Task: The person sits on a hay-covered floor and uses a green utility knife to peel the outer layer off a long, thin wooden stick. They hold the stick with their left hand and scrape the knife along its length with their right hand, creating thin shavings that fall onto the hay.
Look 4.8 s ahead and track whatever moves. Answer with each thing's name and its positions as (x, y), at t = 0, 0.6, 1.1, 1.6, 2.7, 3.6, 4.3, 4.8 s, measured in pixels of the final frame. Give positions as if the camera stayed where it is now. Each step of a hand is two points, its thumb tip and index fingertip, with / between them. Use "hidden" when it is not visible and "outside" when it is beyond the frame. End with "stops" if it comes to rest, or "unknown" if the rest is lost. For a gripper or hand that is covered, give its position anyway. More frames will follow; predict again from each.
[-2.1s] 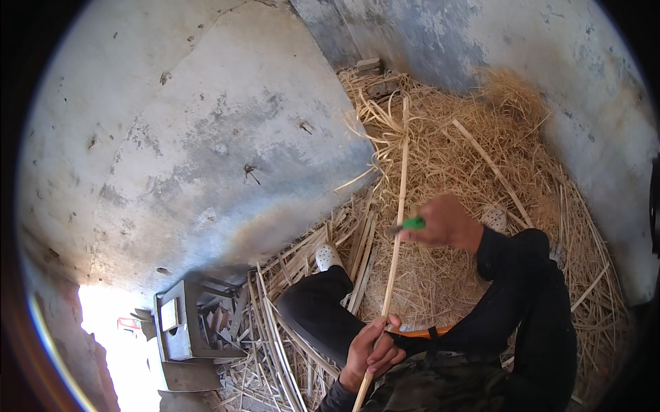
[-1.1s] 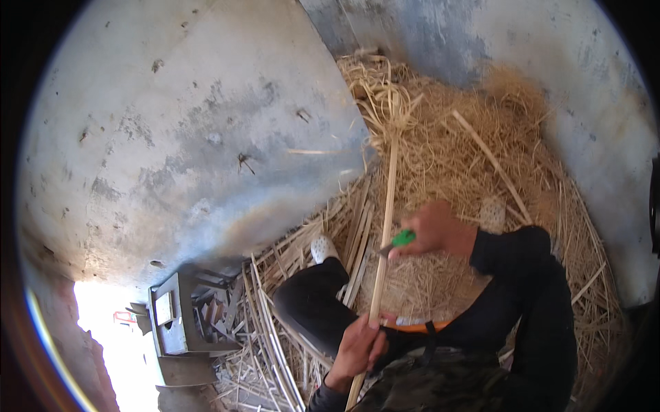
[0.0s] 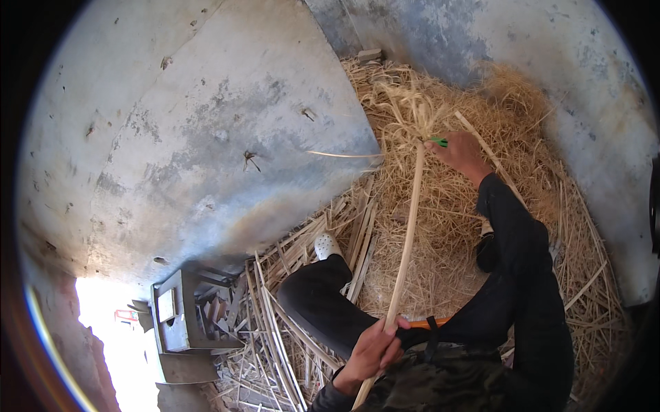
long thin wooden stick: (409, 237) (407, 212) (425, 143) (440, 128) (329, 208) (369, 179) (381, 253) (353, 233)
green utility knife: (439, 143) (421, 177) (436, 90) (451, 106) (398, 202) (387, 323) (490, 242) (469, 220)
left hand: (386, 324)/(405, 324) (397, 249)/(406, 249) (402, 134)/(385, 90) (423, 143)/(404, 113) (309, 215)/(306, 215) (390, 190)/(381, 188) (401, 267)/(406, 236) (328, 259)/(330, 232)
right hand: (421, 151)/(448, 164) (404, 181)/(409, 198) (420, 92)/(423, 111) (436, 102)/(438, 119) (396, 209)/(405, 198) (358, 321)/(349, 287) (482, 230)/(460, 226) (452, 194)/(448, 211)

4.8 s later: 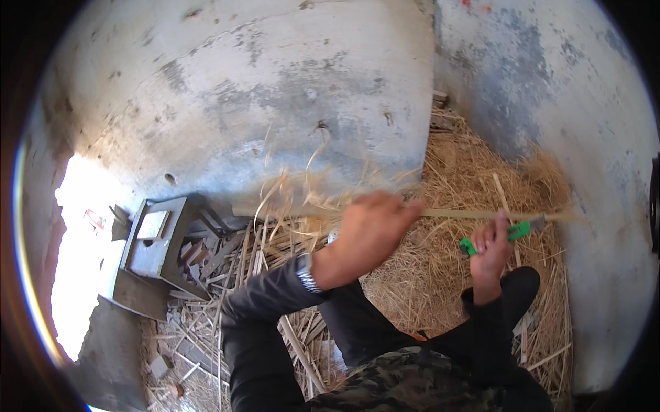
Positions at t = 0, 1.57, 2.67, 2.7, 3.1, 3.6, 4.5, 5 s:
long thin wooden stick: (428, 213) (447, 224) (453, 229) (453, 230) (446, 225) (444, 217) (432, 217) (447, 224)
green utility knife: (505, 235) (465, 204) (472, 207) (475, 199) (472, 208) (455, 231) (460, 231) (453, 234)
left hand: (409, 223)/(422, 201) (412, 276)/(418, 273) (431, 295)/(430, 285) (431, 296)/(430, 287) (422, 287)/(424, 280) (421, 280)/(422, 274) (408, 278)/(417, 276) (423, 290)/(427, 286)
right hand: (500, 213)/(492, 225) (458, 199)/(453, 218) (467, 211)/(487, 211) (468, 208)/(488, 209) (471, 190)/(481, 216) (449, 232)/(466, 235) (455, 235)/(466, 239) (447, 243)/(465, 244)

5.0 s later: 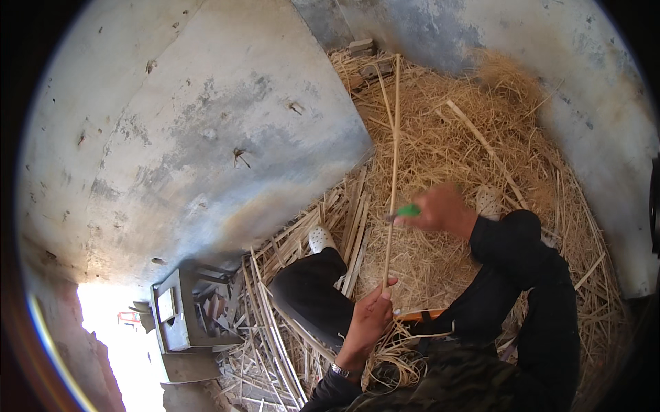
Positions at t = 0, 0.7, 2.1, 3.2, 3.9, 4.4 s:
long thin wooden stick: (393, 204) (397, 212) (384, 204) (377, 190) (382, 198) (396, 209)
green utility knife: (407, 211) (422, 167) (403, 208) (397, 217) (401, 189) (421, 151)
left hand: (388, 292)/(396, 281) (382, 292)/(395, 286) (384, 287)/(396, 279) (371, 272)/(387, 266) (381, 292)/(384, 278) (386, 296)/(395, 287)
right hand: (400, 227)/(429, 214) (415, 149)/(438, 176) (392, 224)/(423, 208) (387, 225)/(421, 215) (390, 206)/(422, 201) (408, 153)/(437, 165)

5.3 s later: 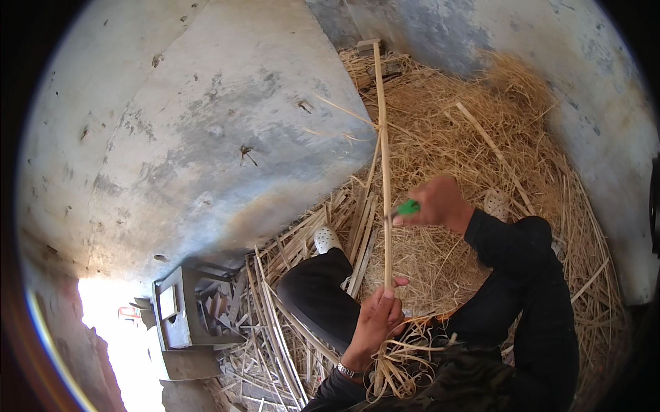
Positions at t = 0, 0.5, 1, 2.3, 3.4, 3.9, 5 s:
long thin wooden stick: (387, 200) (432, 204) (416, 174) (422, 194) (396, 175) (425, 190) (390, 191)
green utility knife: (407, 208) (421, 207) (435, 205) (444, 136) (431, 201) (448, 135) (408, 232)
left hand: (390, 289)/(407, 283) (402, 309)/(420, 309) (402, 261)/(414, 277) (400, 285)/(406, 305) (386, 271)/(397, 289) (402, 296)/(408, 313) (379, 288)/(387, 304)
right hand: (398, 222)/(430, 203) (490, 101)/(496, 121) (423, 223)/(447, 210) (433, 146)/(456, 139) (422, 219)/(439, 196) (435, 146)/(445, 151) (400, 242)/(426, 225)

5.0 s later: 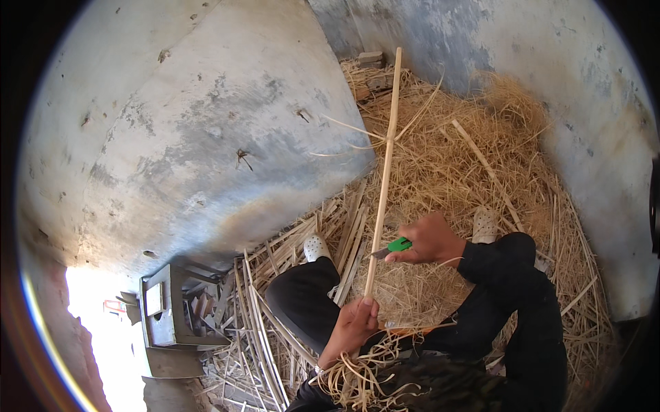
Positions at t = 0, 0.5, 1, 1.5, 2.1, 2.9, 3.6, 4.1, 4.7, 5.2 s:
long thin wooden stick: (383, 204) (398, 216) (402, 213) (371, 209) (399, 219) (377, 210) (382, 217) (376, 212) (396, 223) (368, 210)
green utility knife: (398, 245) (418, 186) (408, 208) (397, 230) (425, 156) (396, 243) (400, 215) (390, 260) (417, 161) (388, 262)
left hand: (367, 297)/(374, 314) (383, 310)/(388, 327) (385, 305)/(389, 322) (371, 298)/(379, 316) (388, 312)/(392, 328) (376, 306)/(382, 320) (381, 314)/(383, 323) (376, 307)/(379, 311) (389, 319)/(389, 321) (362, 296)/(376, 304)
right hand: (389, 254)/(416, 239) (408, 198)/(436, 194) (418, 162)/(444, 179) (386, 242)/(415, 228) (411, 164)/(437, 170) (384, 247)/(412, 235) (392, 227)/(422, 222) (380, 273)/(412, 251) (406, 168)/(435, 173) (378, 270)/(409, 253)

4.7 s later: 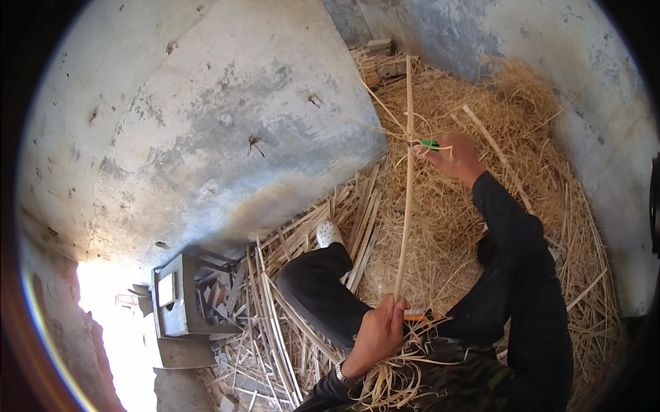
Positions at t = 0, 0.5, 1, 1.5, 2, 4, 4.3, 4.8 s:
long thin wooden stick: (408, 206) (380, 193) (384, 199) (376, 197) (392, 202) (389, 195) (383, 190) (392, 200)
green utility knife: (429, 145) (400, 245) (403, 219) (394, 257) (407, 206) (407, 200) (395, 250) (416, 172)
left hand: (402, 303)/(401, 306) (375, 280)/(389, 288) (396, 298)/(395, 288) (396, 300)/(389, 288) (404, 308)/(394, 295) (385, 284)/(396, 287) (382, 287)/(388, 288) (393, 296)/(390, 297)
right hand: (417, 151)/(447, 157) (391, 253)/(422, 237) (389, 249)/(418, 232) (385, 265)/(415, 243) (390, 242)/(415, 226) (392, 228)/(423, 217) (386, 260)/(417, 239) (399, 189)/(430, 193)

